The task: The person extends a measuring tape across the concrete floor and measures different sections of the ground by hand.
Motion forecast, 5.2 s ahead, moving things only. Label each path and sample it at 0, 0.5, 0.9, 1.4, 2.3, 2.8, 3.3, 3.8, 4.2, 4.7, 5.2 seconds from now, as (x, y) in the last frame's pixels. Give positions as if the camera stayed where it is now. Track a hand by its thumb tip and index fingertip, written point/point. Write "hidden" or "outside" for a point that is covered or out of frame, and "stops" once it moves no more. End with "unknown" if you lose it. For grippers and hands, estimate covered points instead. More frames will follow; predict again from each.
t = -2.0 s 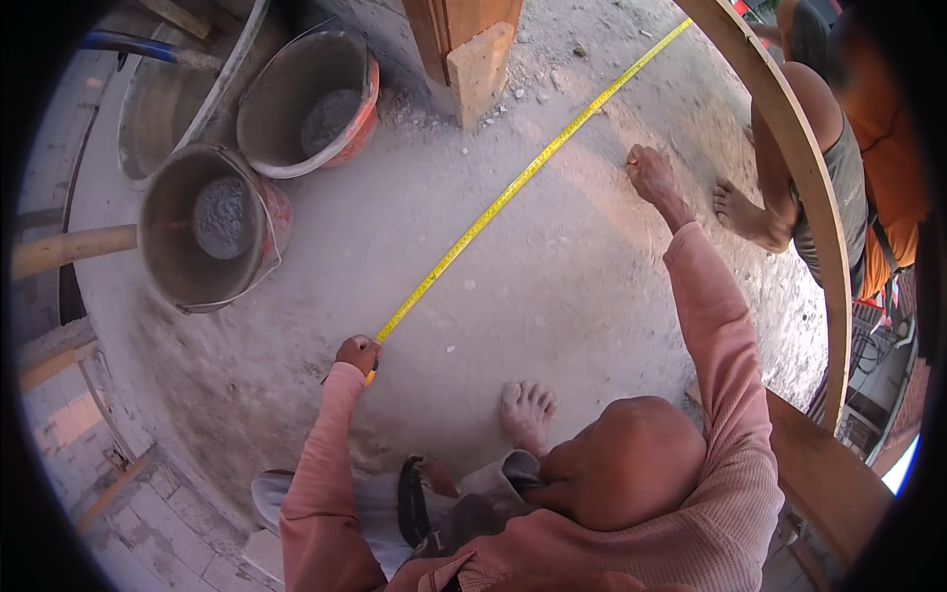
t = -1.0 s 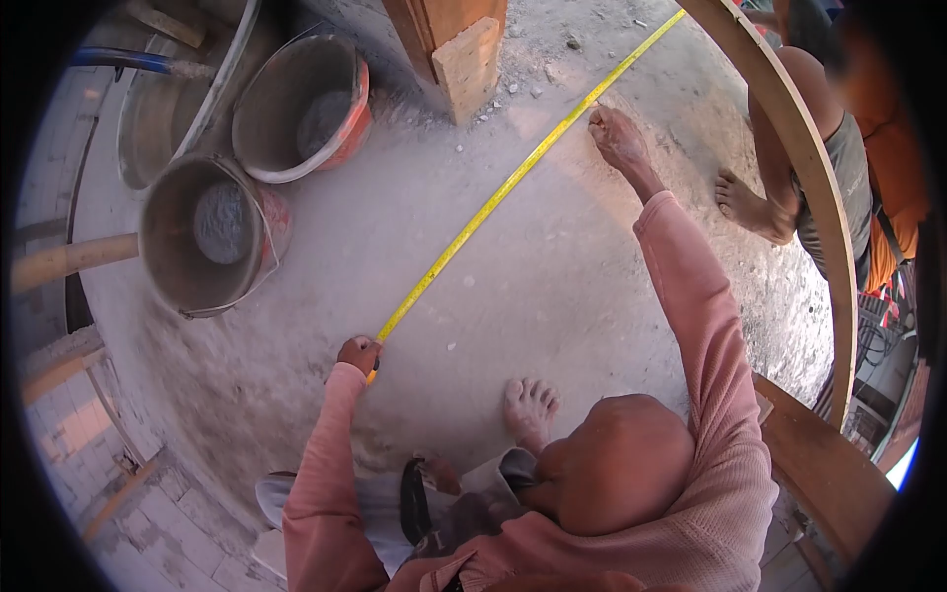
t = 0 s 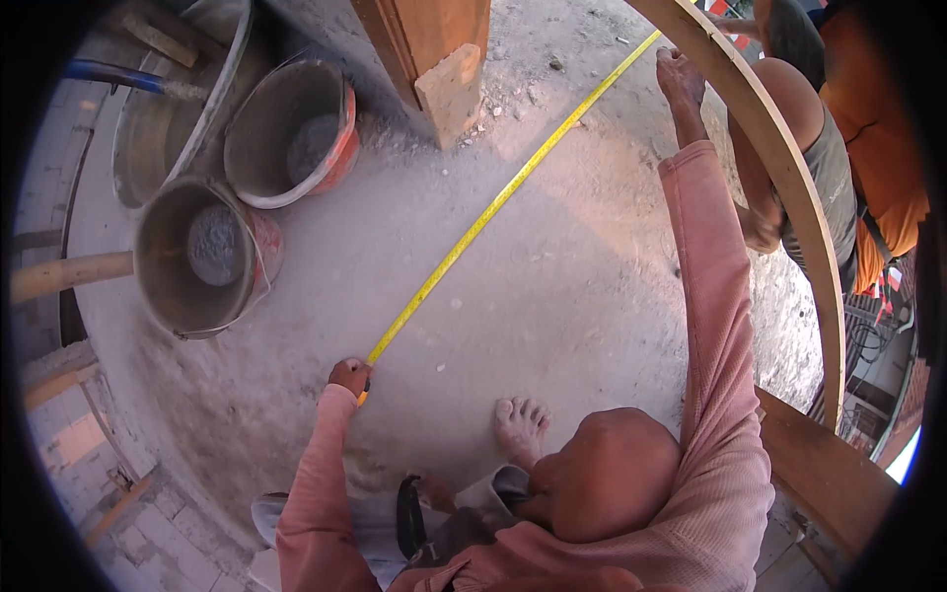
yellow tape measure: (488, 213) (489, 214) (488, 215) (484, 218) (488, 220) (467, 242) (430, 282) (421, 292) (413, 302) (370, 356) (374, 348)
left hand: (368, 367)/(366, 378) (369, 367)/(366, 377) (369, 365)/(367, 377) (369, 365)/(367, 376) (369, 366)/(366, 378) (368, 365)/(365, 375) (368, 364)/(365, 361) (369, 358)/(369, 355) (364, 373)/(365, 376) (309, 431)/(312, 437) (313, 429)/(312, 434)
right hand: (658, 50)/(677, 37) (670, 25)/(681, 16) (678, 41)/(696, 33) (602, 101)/(603, 95) (570, 174)/(562, 177) (484, 282)/(472, 264) (437, 355)/(409, 321) (421, 350)/(406, 317) (419, 343)/(407, 314) (435, 342)/(405, 313) (417, 370)/(409, 357)

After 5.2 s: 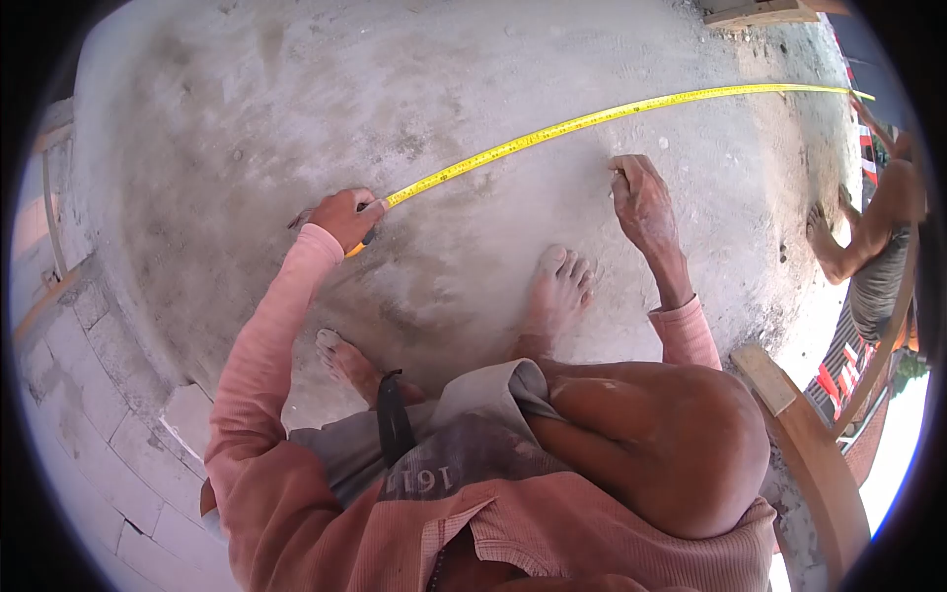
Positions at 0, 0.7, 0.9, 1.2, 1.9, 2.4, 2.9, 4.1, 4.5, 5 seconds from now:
yellow tape measure: (555, 132) (565, 128) (569, 130) (572, 139) (570, 171) (594, 191) (574, 202) (520, 206) (537, 199) (537, 192)
left hand: (384, 206)/(368, 217) (381, 205)/(370, 222) (372, 215)/(367, 234) (357, 250)/(371, 246) (395, 277)/(422, 232) (403, 297)/(426, 245) (365, 320)/(390, 263) (369, 293)/(384, 292) (394, 275)/(398, 276) (401, 258)/(403, 257)
right hand: (620, 179)/(616, 160) (611, 183)/(614, 173) (630, 234)/(632, 226) (664, 189)/(655, 181) (635, 128)/(620, 135) (652, 143)/(625, 148) (648, 151)/(618, 155) (590, 151)/(555, 167) (612, 147)/(583, 166) (526, 265)/(535, 273)

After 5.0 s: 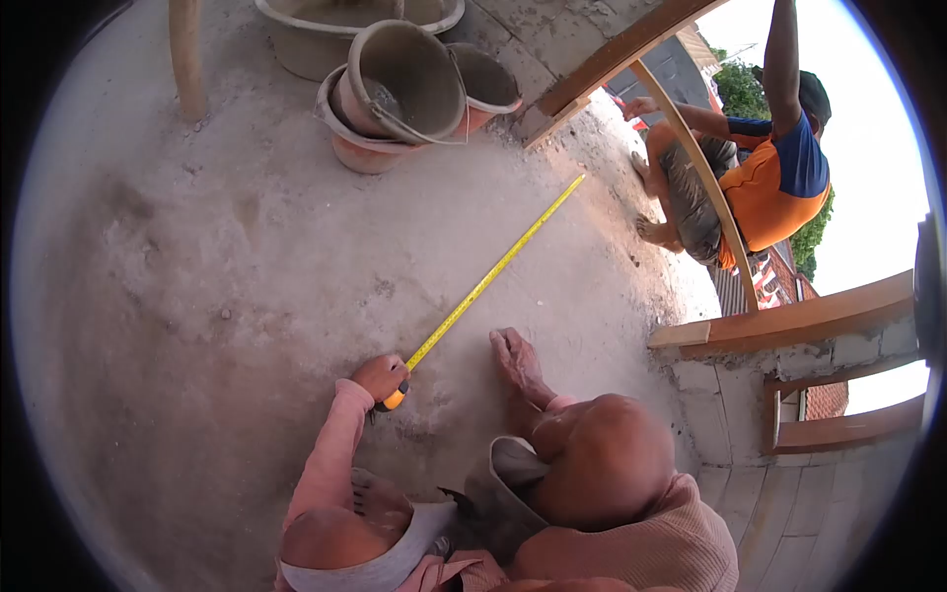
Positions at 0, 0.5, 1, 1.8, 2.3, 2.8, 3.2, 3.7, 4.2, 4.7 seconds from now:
yellow tape measure: (482, 284) (475, 292) (480, 286) (477, 289) (485, 291) (491, 287) (485, 293) (463, 317) (419, 369) (461, 325)
left hand: (405, 370)/(402, 374) (403, 370)/(398, 377) (408, 366)/(406, 378) (407, 368)/(405, 379) (417, 372)/(416, 384) (418, 372)/(418, 384) (407, 386)/(406, 396) (332, 468)/(332, 478) (260, 552)/(259, 530) (371, 433)/(368, 428)
right hand: (493, 335)/(498, 343) (474, 327)/(477, 337) (498, 272)/(496, 287) (493, 272)/(498, 281) (504, 271)/(509, 276) (509, 270)/(511, 274) (524, 243)/(518, 250) (524, 245)/(518, 254) (478, 304)/(483, 314) (529, 243)/(530, 250)

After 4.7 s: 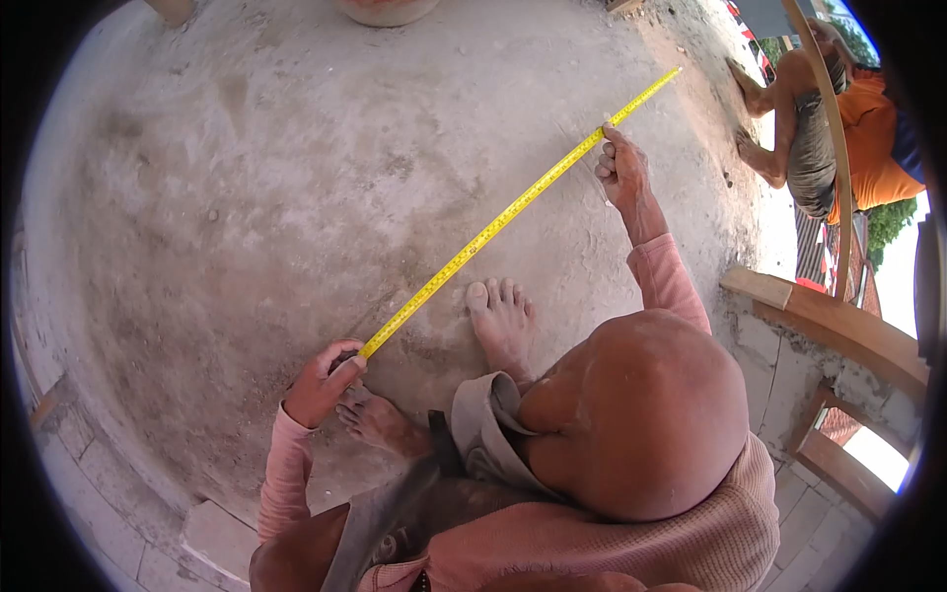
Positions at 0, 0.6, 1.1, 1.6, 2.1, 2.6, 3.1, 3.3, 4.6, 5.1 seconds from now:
yellow tape measure: (496, 225) (548, 194) (546, 194) (545, 193) (535, 199) (531, 201) (544, 188) stops
left hand: (359, 361)/(363, 348) (443, 309)/(436, 296) (437, 309)/(432, 302) (436, 302)/(433, 301) (438, 301)/(432, 298) stops
right hand: (606, 126)/(606, 135) (624, 113)/(623, 127) (619, 116)/(620, 130) (618, 117)/(619, 131) (626, 152)/(619, 152) (544, 235)/(545, 233) (564, 188)/(571, 176) (684, 118)/(731, 111) (750, 104)/(801, 114) (695, 134)/(734, 110)

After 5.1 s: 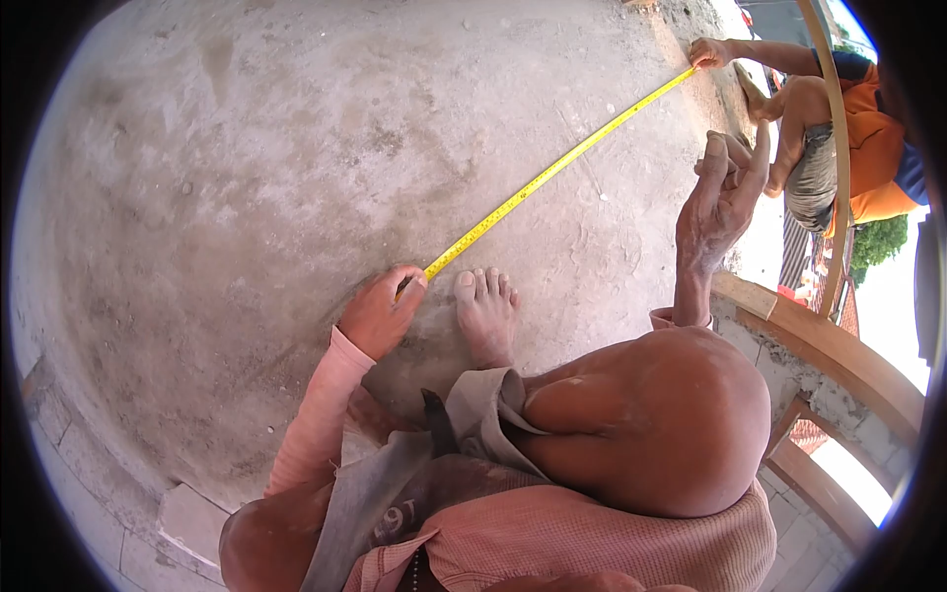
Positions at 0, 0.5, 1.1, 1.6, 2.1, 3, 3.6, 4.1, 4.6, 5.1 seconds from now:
yellow tape measure: (539, 179) (528, 188) (531, 186) (529, 187) (525, 191) (521, 201) (510, 193) (515, 209) (449, 243) (354, 319)
left hand: (421, 287)/(416, 278) (421, 283)/(415, 278) (421, 282)/(416, 278) (420, 281)/(415, 278) (421, 284)/(415, 278) (422, 301)/(412, 288) (403, 285)/(399, 273) (397, 309)/(393, 288) (303, 380)/(304, 340) (233, 422)/(233, 412)
right hand: (715, 145)/(757, 127) (537, 218)/(539, 209) (534, 213)/(535, 204) (532, 209)/(531, 201) (528, 217)/(530, 210) (591, 222)/(582, 212) (647, 136)/(636, 126) (657, 101)/(650, 98) (539, 176)/(517, 179) (380, 290)/(387, 307)

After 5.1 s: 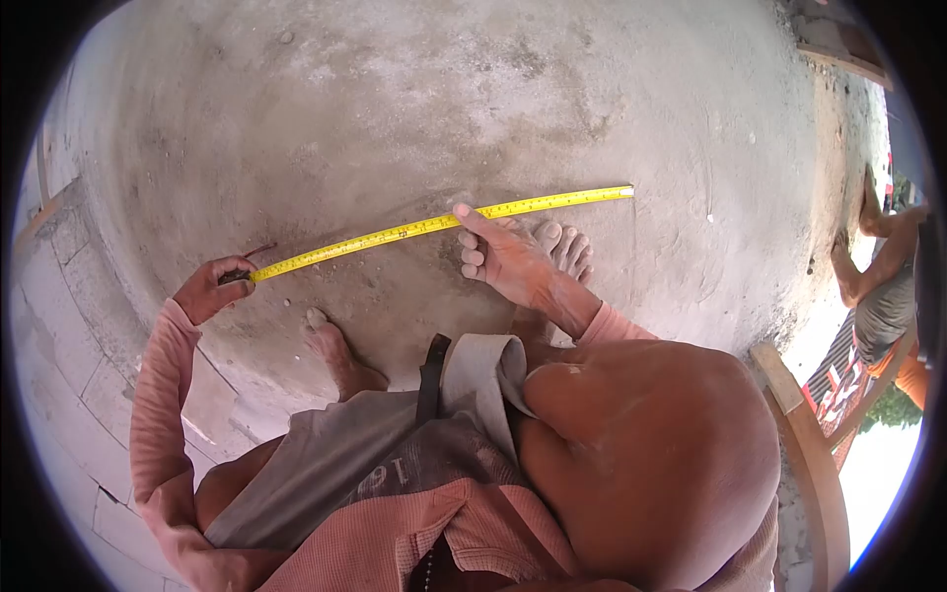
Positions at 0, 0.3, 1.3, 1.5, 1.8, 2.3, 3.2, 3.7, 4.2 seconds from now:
yellow tape measure: (422, 226) (401, 228) (269, 248) (265, 251) (256, 258) (266, 247) (276, 235) (272, 241) (250, 290)
left hand: (250, 288)/(255, 278) (257, 283)/(264, 270) (178, 277)/(175, 279) (180, 279)/(174, 281) (182, 282)/(175, 285) (178, 292)/(171, 287) (183, 286)/(178, 284) (182, 291)/(178, 286) (207, 378)/(213, 369)
right hand: (463, 209)/(463, 229) (475, 199)/(478, 219) (480, 193)/(473, 212) (482, 191)/(473, 212) (476, 203)/(471, 230) (203, 268)/(214, 239) (212, 194)/(206, 195) (234, 203)/(240, 210) (224, 300)/(254, 297)

